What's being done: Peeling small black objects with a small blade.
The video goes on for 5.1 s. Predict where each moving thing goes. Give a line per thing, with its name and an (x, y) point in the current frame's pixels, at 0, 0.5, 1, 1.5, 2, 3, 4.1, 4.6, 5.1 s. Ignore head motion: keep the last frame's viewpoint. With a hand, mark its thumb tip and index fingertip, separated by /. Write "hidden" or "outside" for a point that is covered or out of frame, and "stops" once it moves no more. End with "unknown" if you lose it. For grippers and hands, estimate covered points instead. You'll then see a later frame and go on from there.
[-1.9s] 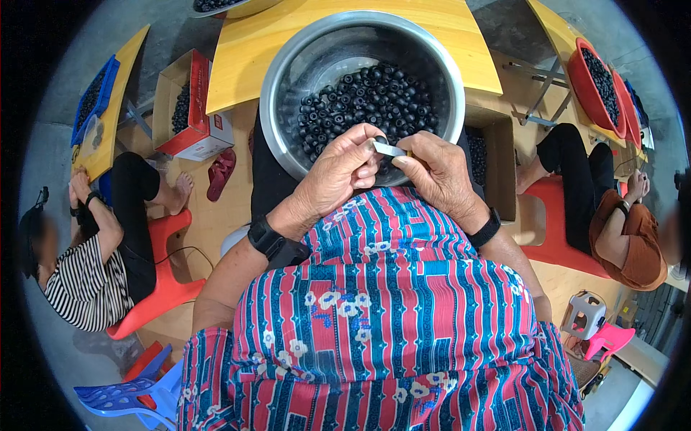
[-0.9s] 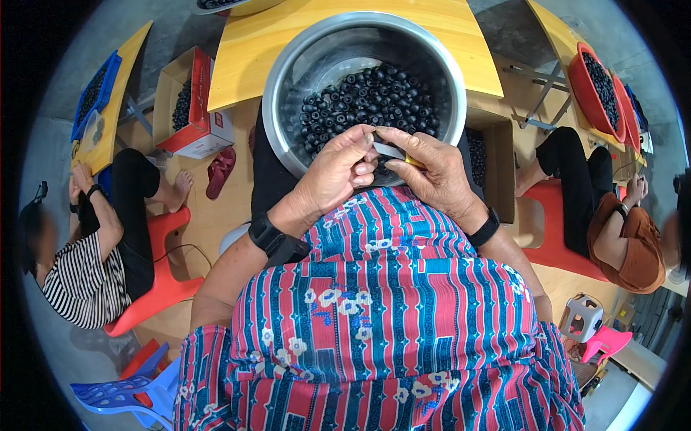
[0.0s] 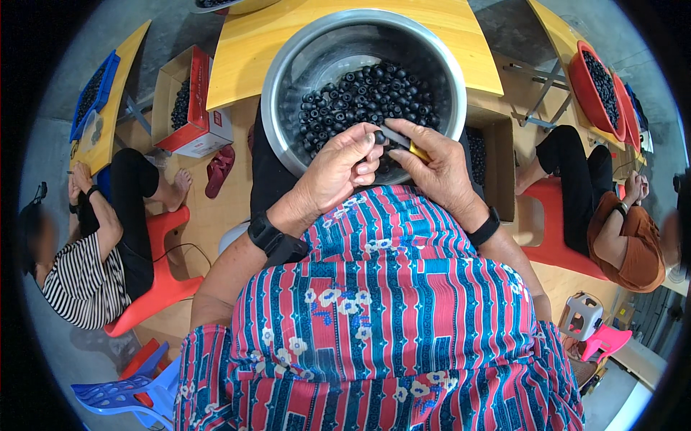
small blade with yellow handle: (408, 145) (419, 136) (420, 136) (417, 135) (416, 136) (414, 144) (413, 143) (401, 153) (398, 154)
small round black object: hidden hidden hidden hidden hidden hidden (395, 151) (378, 138) (381, 141)
left hand: (366, 132)/(382, 138) (327, 105)/(336, 104) (320, 160)/(327, 149) (321, 159)/(325, 150) (319, 163)/(325, 152) (354, 158)/(349, 148) (388, 146)/(400, 150) (370, 129)/(384, 141) (374, 135)/(387, 145)
right hand: (394, 156)/(392, 124) (404, 146)/(406, 129) (404, 144)/(405, 127) (404, 145)/(403, 130) (404, 144)/(403, 129) (400, 151)/(397, 134) (390, 163)/(395, 142) (397, 162)/(401, 148) (393, 164)/(400, 150)

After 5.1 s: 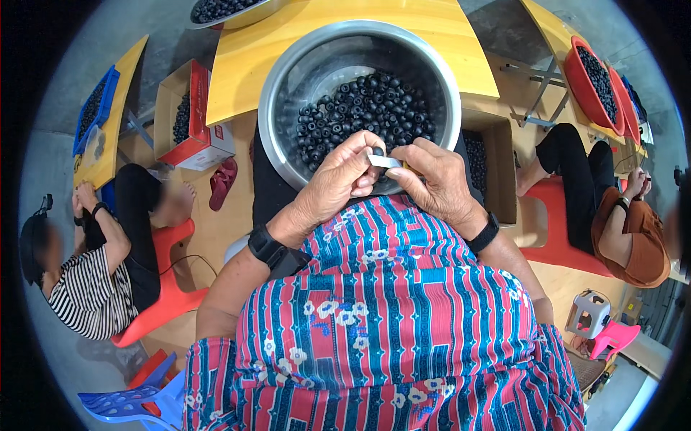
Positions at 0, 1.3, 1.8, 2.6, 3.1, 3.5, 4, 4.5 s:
small blade with yellow handle: (395, 164) (399, 134) (393, 164) (391, 164) (394, 161) (410, 159) (395, 168) (427, 138)
small round black object: (377, 152) (375, 152) (375, 152) (378, 155) (376, 152) (375, 152) (373, 149) (342, 147)
left hand: (370, 146)/(383, 156) (369, 147)/(380, 156) (367, 147)/(381, 157) (370, 151)/(384, 159) (369, 149)/(382, 159) (367, 146)/(382, 155) (364, 144)/(382, 149) (336, 126)/(348, 135)
right hand: (390, 174)/(397, 160) (403, 147)/(404, 145) (390, 178)/(395, 163) (389, 174)/(397, 161) (390, 172)/(397, 159) (393, 167)/(392, 142) (393, 178)/(377, 146) (410, 149)/(410, 122)

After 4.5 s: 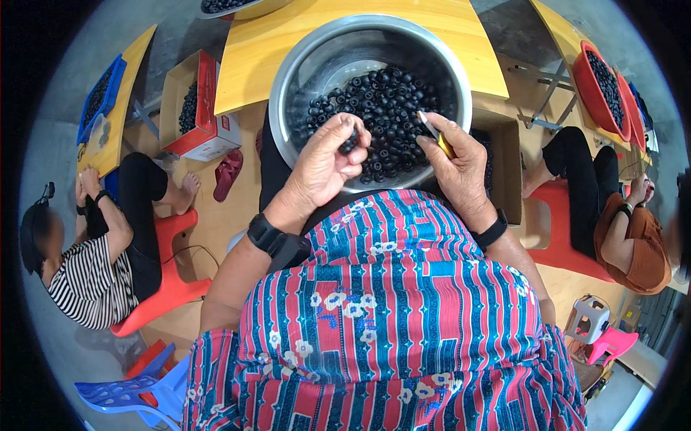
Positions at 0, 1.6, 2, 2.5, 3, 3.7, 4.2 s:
small blade with yellow handle: (436, 134) (430, 141) (424, 149) (422, 151) (424, 143) (407, 153) (407, 153)
left hand: (346, 119)/(358, 128) (381, 132)/(384, 131) (389, 143)/(401, 149) (387, 141)/(404, 147) (383, 139)/(396, 145) (379, 139)/(390, 147) (379, 140)/(390, 145)
right hand: (419, 144)/(420, 117) (413, 151)/(416, 129) (407, 156)/(408, 138) (403, 160)/(401, 138) (408, 152)/(410, 136) (401, 163)/(410, 152) (401, 162)/(409, 152)

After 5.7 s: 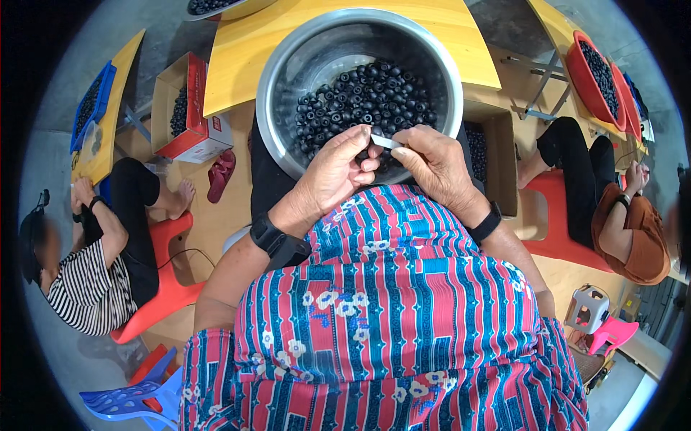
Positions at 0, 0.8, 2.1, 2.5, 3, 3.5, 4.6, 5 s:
small blade with yellow handle: (393, 144) (408, 117) (405, 120) (405, 120) (393, 150) (391, 151) (403, 126) (399, 145)
left hand: (363, 129)/(375, 138) (366, 132)/(381, 139) (363, 157)/(366, 141) (361, 149)/(365, 138) (359, 139)/(373, 134) stops
right hand: (396, 151)/(398, 144) (410, 130)/(411, 130) (412, 130)/(410, 130) (411, 131)/(409, 131) (394, 158)/(396, 149) (390, 161)/(394, 150) (403, 137)/(402, 125) (392, 158)/(396, 141)

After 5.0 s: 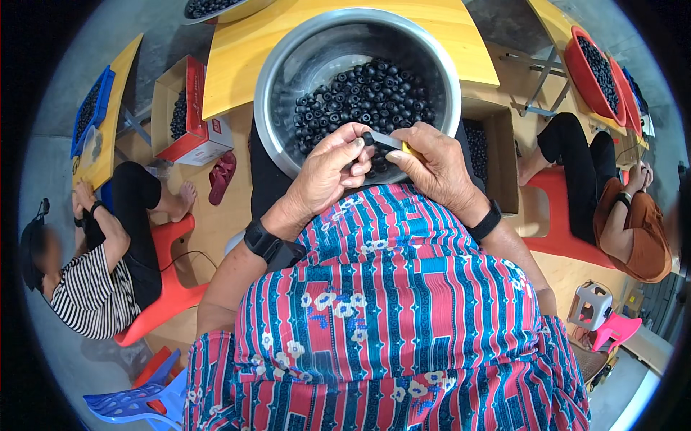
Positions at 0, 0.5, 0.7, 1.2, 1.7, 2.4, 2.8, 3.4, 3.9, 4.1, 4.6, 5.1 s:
small blade with yellow handle: (397, 144) (397, 145) (399, 141) (390, 150) (390, 150) (400, 131) (399, 144) (389, 152) (409, 131) (402, 142) (401, 154) (410, 135)
left hand: (358, 139)/(372, 135) (359, 142)/(375, 137) (359, 141)/(375, 137) (365, 143)/(378, 143) (367, 146)/(380, 146) (366, 146)/(377, 146) (368, 145)/(379, 144) (368, 146)/(381, 147) (369, 145)/(378, 146) (369, 143)/(379, 143) stops
right hand: (391, 158)/(395, 140) (391, 158)/(389, 141) (393, 154)/(392, 140) (387, 162)/(395, 149) (387, 162)/(395, 149) (399, 141)/(404, 141) (390, 155)/(395, 149) (387, 161)/(395, 152) (396, 145)/(398, 131) (386, 157)/(383, 132) (395, 153)/(384, 133) (389, 150)/(392, 132)

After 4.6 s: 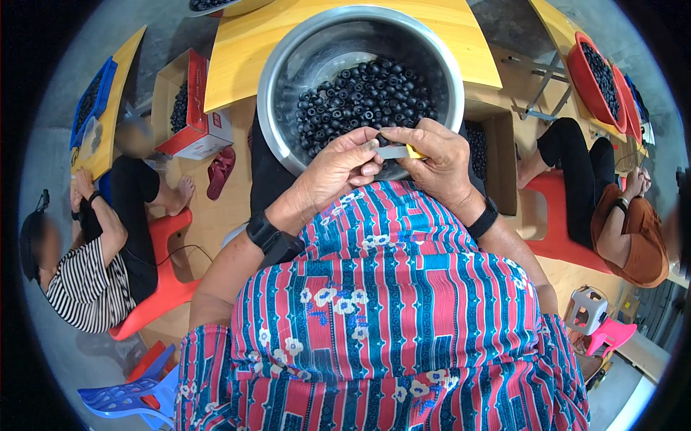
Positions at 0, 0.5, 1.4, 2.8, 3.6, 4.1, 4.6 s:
small blade with yellow handle: (403, 152) (413, 134) (406, 142) (386, 145) (398, 118) (386, 145) (387, 142)
small round black object: (382, 140) (383, 138) (384, 147) (371, 135) stops
left hand: (372, 145)/(380, 138) (373, 142)/(376, 139) (373, 145)/(389, 142) (363, 134)/(377, 140) stops
right hand: (396, 151)/(387, 130) (391, 148)/(395, 130) (388, 158)/(385, 135) (383, 156)/(392, 141) (402, 130)/(404, 131) (384, 152)/(391, 145) (385, 150)/(392, 143)

